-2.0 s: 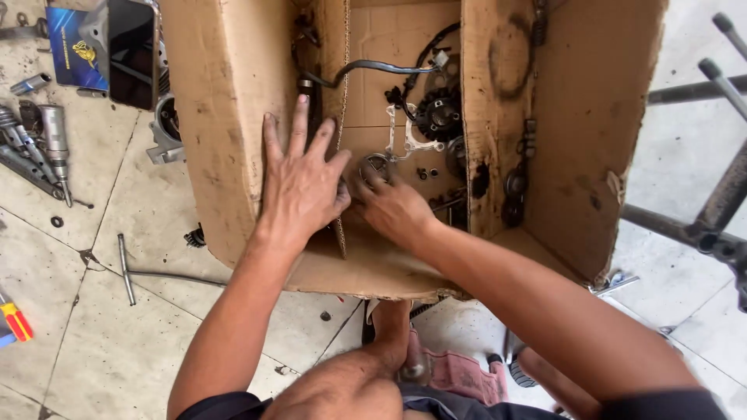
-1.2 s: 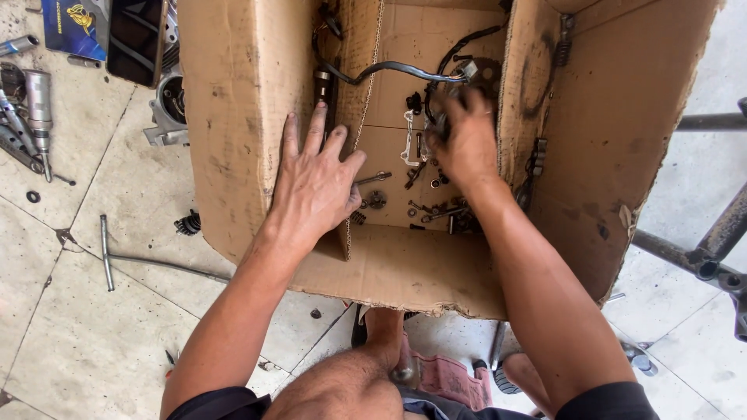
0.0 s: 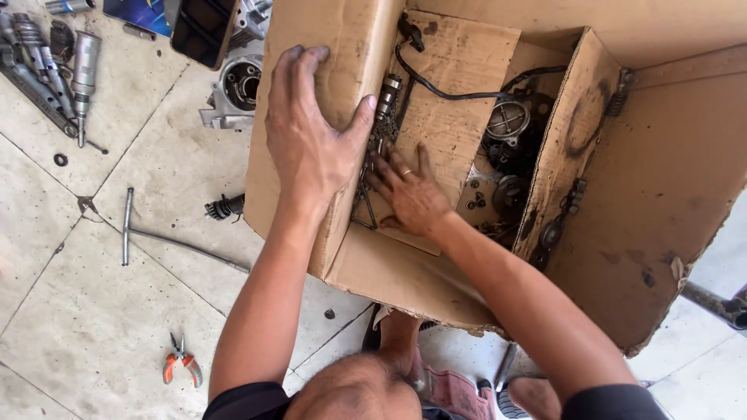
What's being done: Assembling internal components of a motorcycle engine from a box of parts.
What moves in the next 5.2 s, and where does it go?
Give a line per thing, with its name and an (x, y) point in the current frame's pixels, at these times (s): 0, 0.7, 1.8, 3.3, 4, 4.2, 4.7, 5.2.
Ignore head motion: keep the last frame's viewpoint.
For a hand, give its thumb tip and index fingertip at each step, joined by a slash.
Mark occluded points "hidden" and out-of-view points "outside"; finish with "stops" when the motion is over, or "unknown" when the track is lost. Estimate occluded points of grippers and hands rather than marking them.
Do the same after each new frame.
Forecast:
large cardboard box: (490, 163) (493, 147) (527, 97) outside outside outside outside (553, 8)
metal timing chain: (381, 146) (406, 119) (546, 144) stops
left hand: (369, 99)/(324, 55) (373, 100)/(327, 51) outside (288, 259)/(286, 244) unknown
right hand: (380, 224)/(367, 173) (408, 180)/(411, 140) (467, 304)/(475, 231) (605, 330)/(650, 320) outside outside (495, 333)/(494, 319) (513, 353)/(513, 328)

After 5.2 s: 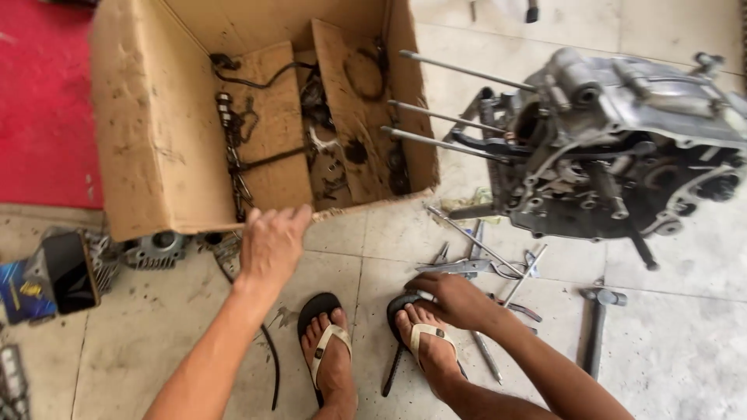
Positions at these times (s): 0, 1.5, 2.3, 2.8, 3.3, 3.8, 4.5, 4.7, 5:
large cardboard box: (268, 117) (286, 211) (284, 215) (298, 213) stops
small grey toothed wheel: hidden (391, 229) (384, 197) (381, 179) (381, 158) stops
black rubber roller: hidden (388, 238) (388, 238) (388, 238) (388, 238) (393, 240) (386, 219) (386, 226) (386, 226)
right hand: (420, 306)/(410, 289) (446, 236)/(441, 224) (413, 219)/(421, 171) (417, 217)/(427, 168) (415, 219)/(425, 170) (415, 222)/(425, 171) stops

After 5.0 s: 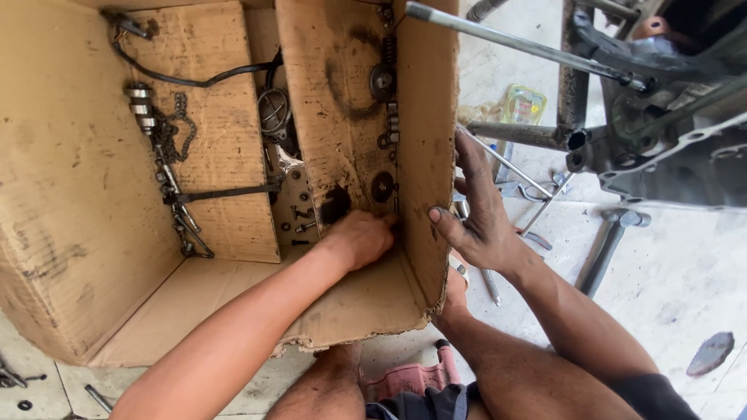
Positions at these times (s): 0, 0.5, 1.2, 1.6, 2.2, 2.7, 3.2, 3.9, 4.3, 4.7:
small silver ball bearing: hidden (382, 189) (365, 161) (308, 101) (345, 149) (351, 149) (355, 161) (361, 169) stops
left hand: (379, 237)/(379, 244) (375, 193)/(380, 182) (357, 161)/(367, 144) (308, 98)/(311, 76) (340, 154)/(348, 129) (344, 157)/(350, 131) (353, 159)/(354, 141) (346, 167)/(353, 178) (349, 172)/(361, 161) (354, 171)/(364, 156)

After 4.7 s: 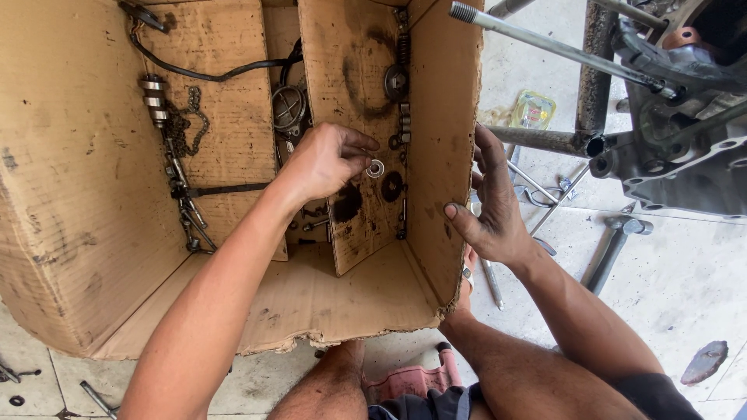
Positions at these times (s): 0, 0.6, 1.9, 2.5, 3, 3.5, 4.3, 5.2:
large cardboard box: (268, 163) (266, 162) (267, 166) (270, 178) (296, 185) stops
round metal rotor housing: hidden hidden hidden (344, 180) (367, 166) (376, 182) (346, 168) (317, 193)
left hand: (363, 165)/(373, 150) (369, 153)/(386, 101) (373, 135)/(358, 118) (448, 277)/(444, 198) (384, 166)/(398, 169) (404, 197)/(404, 198) (373, 201)/(386, 177) (406, 159)/(411, 155)
right hand: (441, 209)/(472, 124) (442, 207)/(468, 128) (450, 208)/(480, 127) (432, 186)/(484, 121) (437, 163)/(460, 182) (429, 186)/(441, 188) (419, 184)/(432, 180) (408, 196)/(425, 188)

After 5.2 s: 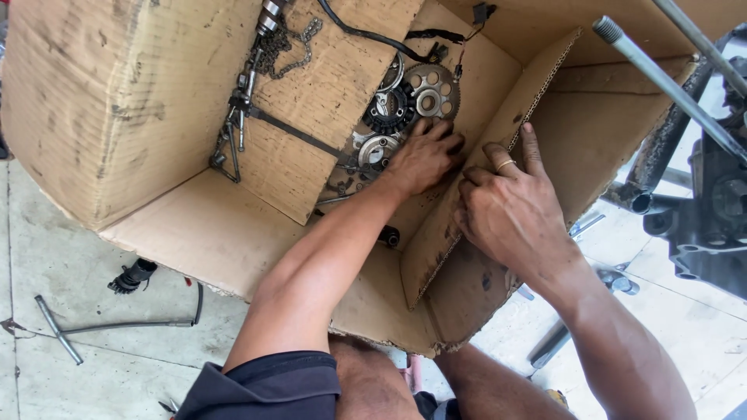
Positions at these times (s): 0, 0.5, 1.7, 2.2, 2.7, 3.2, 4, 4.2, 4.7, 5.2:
large cardboard box: (344, 157) (341, 164) (355, 151) (354, 144) (345, 126) (325, 87) stops
black stator coil with cable: (390, 107) hidden (368, 100) (373, 98) (382, 91) (449, 124) stops
small metal shaft washer: hidden hidden hidden hidden hidden hidden outside (741, 313) outside hidden
left hand: (444, 165)/(449, 164) (438, 56)/(458, 62) (342, 131)/(347, 140) (339, 131)/(345, 142) (341, 134)/(345, 136) (296, 138)/(304, 135) (273, 138)/(286, 125) (279, 138)/(288, 127) (286, 143)/(297, 130) (281, 145)/(293, 132)
right hand: (459, 201)/(476, 199) (459, 201)/(475, 187) (436, 169)/(448, 169) (394, 144)/(402, 149) (376, 144)/(382, 156) outside/(726, 348) (726, 317)/outside (711, 290)/outside (700, 283)/outside (729, 257)/outside

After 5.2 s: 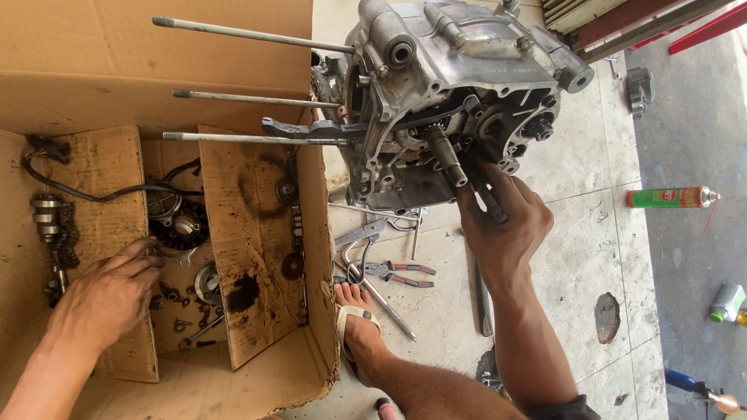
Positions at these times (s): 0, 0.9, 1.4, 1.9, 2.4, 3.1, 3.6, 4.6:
large cardboard box: (163, 228) (163, 228) (213, 267) (213, 264) (206, 267) (204, 261) stops
black rubber roller: (292, 266) (292, 266) (292, 266) (292, 266) (293, 248) hidden hidden (300, 265)
left hand: (144, 292)/(154, 275) (313, 246)/(320, 252) (323, 296)/(328, 287) (319, 298)/(328, 291) (311, 282)/(320, 277) (315, 271)/(325, 259) (328, 256)/(337, 248) (311, 209)/(329, 172)
right hand: (468, 185)/(481, 160) (326, 259)/(317, 258) (302, 262)/(302, 259) (310, 263)/(309, 260) (311, 259)/(308, 257) (378, 220)/(362, 222) (375, 217)/(354, 225) (383, 231)/(365, 229)

